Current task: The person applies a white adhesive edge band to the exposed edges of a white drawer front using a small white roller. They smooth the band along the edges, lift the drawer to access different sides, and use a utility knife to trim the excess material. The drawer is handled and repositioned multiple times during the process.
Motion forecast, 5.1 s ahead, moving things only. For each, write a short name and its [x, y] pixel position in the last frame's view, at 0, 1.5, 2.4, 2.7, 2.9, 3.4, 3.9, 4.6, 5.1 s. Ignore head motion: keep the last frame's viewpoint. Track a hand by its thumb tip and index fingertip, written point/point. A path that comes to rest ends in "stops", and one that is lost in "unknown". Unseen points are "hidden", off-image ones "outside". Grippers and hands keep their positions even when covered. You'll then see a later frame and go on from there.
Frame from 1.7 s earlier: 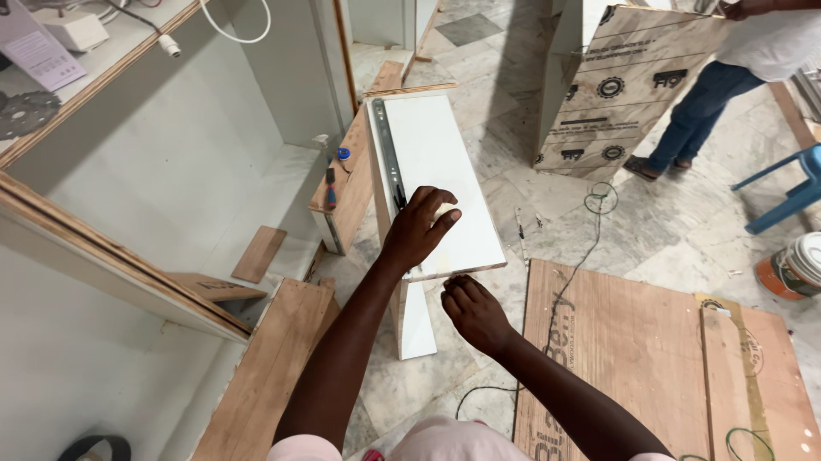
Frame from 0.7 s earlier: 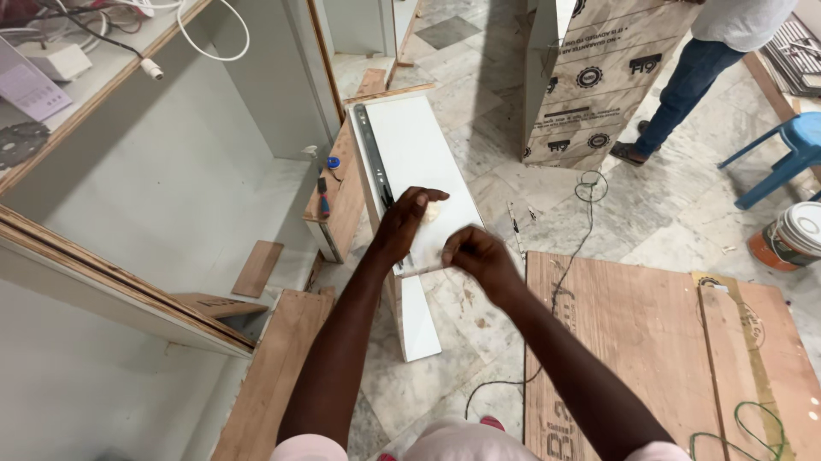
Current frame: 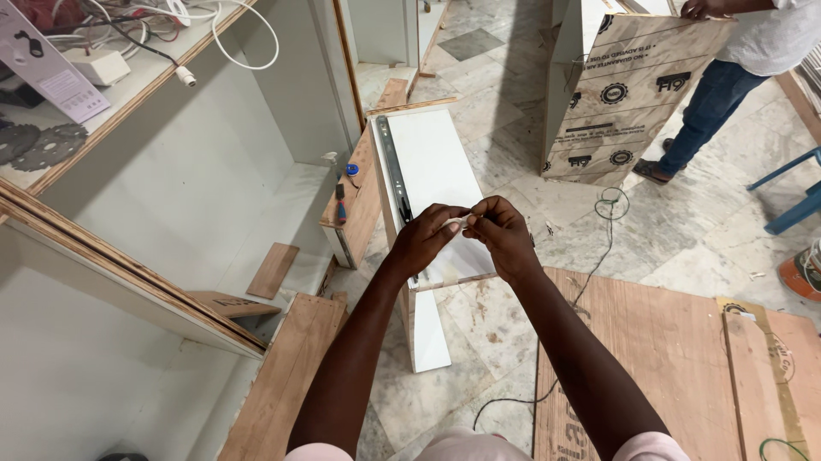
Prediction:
crumpled ball of masking tape: [454, 224] [442, 220] [441, 219] [439, 216] hidden hidden hidden hidden [447, 229]
left hand: [458, 223]/[464, 212] [464, 224]/[447, 207] [439, 215]/[453, 203] [443, 225]/[448, 196] [449, 223]/[459, 211] [450, 220]/[457, 214] [451, 222]/[457, 214] [440, 215]/[459, 211] [455, 238]/[459, 215]
right hand: [474, 216]/[477, 213] [465, 264]/[460, 256] [458, 267]/[459, 263] [457, 265]/[463, 267] [459, 269]/[463, 267] [447, 288]/[447, 257] [457, 310]/[453, 300] [426, 393]/[425, 381] [467, 223]/[462, 230]

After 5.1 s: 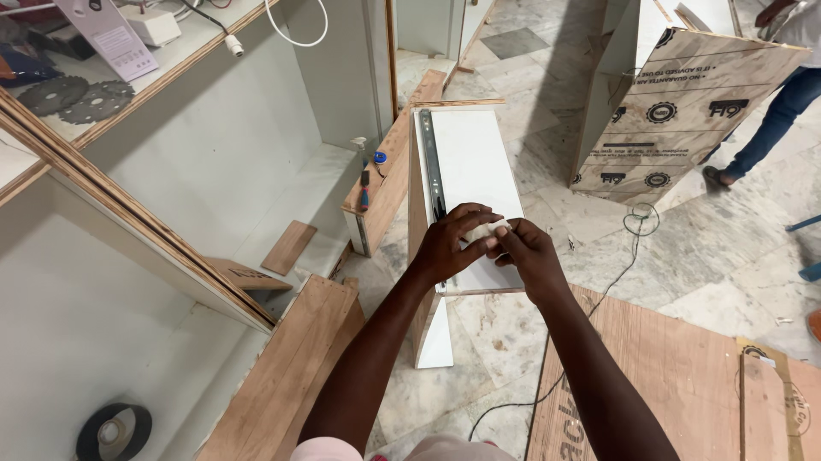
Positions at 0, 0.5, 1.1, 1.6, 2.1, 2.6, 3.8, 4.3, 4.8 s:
crumpled ball of masking tape: [480, 233] [482, 226] [466, 222] stops
left hand: [488, 242]/[494, 220] [475, 237]/[493, 204] [472, 233]/[466, 203] stops
right hand: [501, 229]/[494, 236] [496, 216]/[491, 223] [490, 244]/[489, 234] [462, 279]/[460, 268] [475, 274]/[475, 273] [466, 282]/[467, 276] [460, 299]/[462, 299] [452, 314]/[457, 320] [445, 319]/[448, 317]

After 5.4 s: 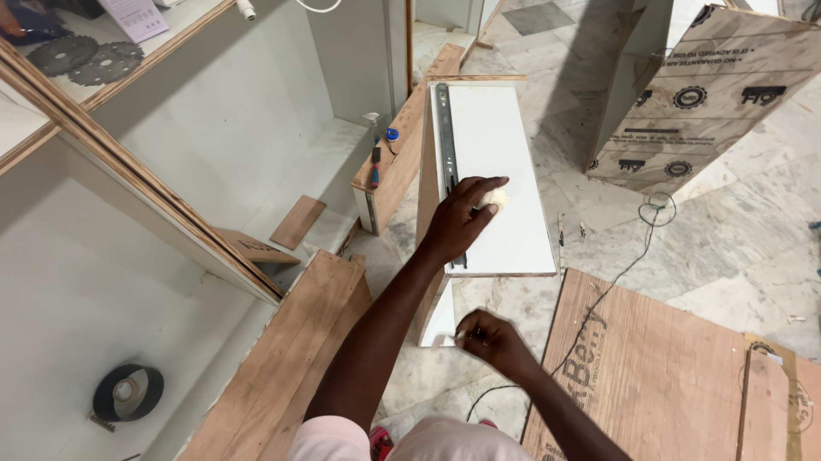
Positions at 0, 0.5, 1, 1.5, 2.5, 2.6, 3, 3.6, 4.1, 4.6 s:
left hand: [493, 209]/[503, 182] [500, 226]/[506, 193] [487, 225]/[505, 191] [486, 227]/[506, 200] [504, 222]/[494, 189] [509, 226]/[495, 193] [513, 228]/[505, 193] [508, 222]/[494, 186] [503, 224]/[487, 184] [508, 226]/[502, 198]
right hand: [460, 343]/[461, 336] [520, 217]/[524, 210] [509, 206]/[508, 203] [521, 207]/[520, 203] [423, 427]/[431, 424] [428, 403]/[432, 396] [547, 276]/[551, 271] [610, 248]/[619, 245] [547, 202]/[558, 189] [496, 209]/[500, 181]

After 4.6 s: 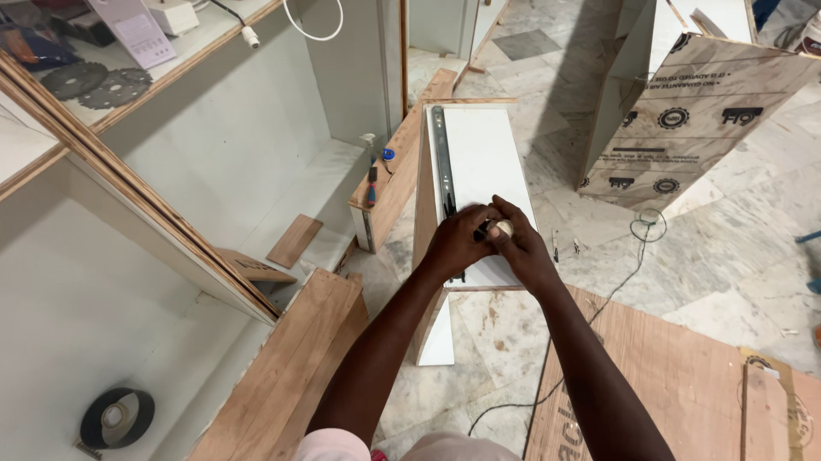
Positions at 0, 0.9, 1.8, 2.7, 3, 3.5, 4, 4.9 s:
white drawer with metal slide: [473, 210] [473, 210] [493, 211] [475, 142] [479, 125] [490, 105] [505, 95] [516, 44]
crumpled ball of masking tape: [502, 229] hidden [548, 249] [540, 173] [538, 158] [545, 133] [552, 106] [559, 66]
left hand: [505, 245]/[499, 219] [467, 295]/[434, 240] [444, 289]/[427, 264] [436, 230]/[419, 215] [434, 203]/[421, 192] [438, 161]/[424, 150] [450, 121]/[439, 114] [485, 52]/[474, 45]
right hand: [493, 229]/[496, 202] [549, 248]/[568, 237] [535, 246]/[530, 245] [529, 162]/[518, 170] [528, 147]/[517, 159] [534, 118]/[528, 131] [541, 90]/[535, 103] [551, 54]/[546, 65]

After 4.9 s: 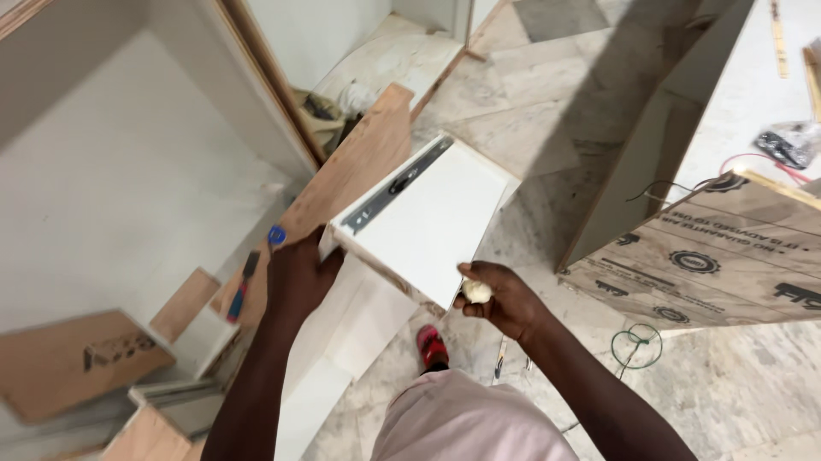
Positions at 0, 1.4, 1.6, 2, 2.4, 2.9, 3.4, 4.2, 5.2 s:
white drawer with metal slide: [385, 262] [423, 177] [421, 174] [425, 180] [421, 187] [416, 195] [393, 217] stops
crumpled ball of masking tape: [476, 291] [505, 130] [499, 127] [496, 128] [497, 145] [492, 170] [481, 145] [423, 184] [279, 328]
left hand: [340, 253]/[328, 226] [436, 110]/[432, 106] [436, 114]/[432, 111] [432, 126]/[431, 125] [426, 124]/[425, 123] [425, 132]/[419, 125] [455, 152]/[466, 161] [368, 185]/[368, 162] [261, 332]/[272, 317]
right hand: [464, 266]/[457, 277] [499, 117]/[497, 125] [496, 116]/[492, 123] [495, 117]/[490, 125] [495, 134]/[491, 141] [490, 158]/[486, 167] [476, 145]/[477, 146] [425, 191]/[390, 157] [241, 332]/[203, 319]

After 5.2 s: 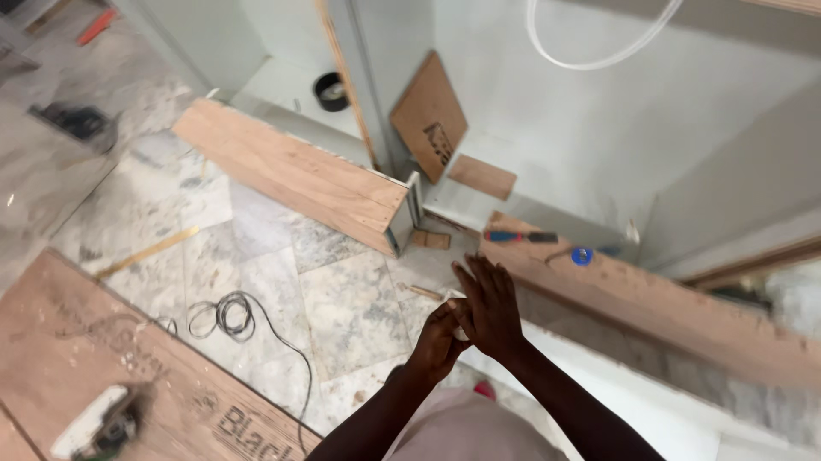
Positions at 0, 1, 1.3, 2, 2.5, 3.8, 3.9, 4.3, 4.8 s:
crumpled ball of masking tape: [460, 328] hidden hidden hidden hidden hidden hidden hidden [528, 384]
chisel with blue and red handle: [521, 237] [521, 237] [531, 221] [487, 391] outside [550, 460] [554, 455] outside [604, 444]
blue tape measure: [581, 256] [581, 256] [581, 256] [581, 256] [581, 256] [581, 256] [581, 256] [539, 231] [543, 361]
left hand: [455, 307]/[470, 309] [496, 230]/[497, 213] [497, 229]/[499, 221] [439, 385]/[452, 373] [434, 438]/[456, 435] [539, 266]/[538, 230] [543, 257]/[543, 220] [540, 246]/[541, 221] [535, 347]/[562, 359]
right hand: [452, 301]/[458, 266] [429, 331]/[432, 324] [444, 322]/[446, 317] [478, 379]/[475, 378] outside outside outside outside outside

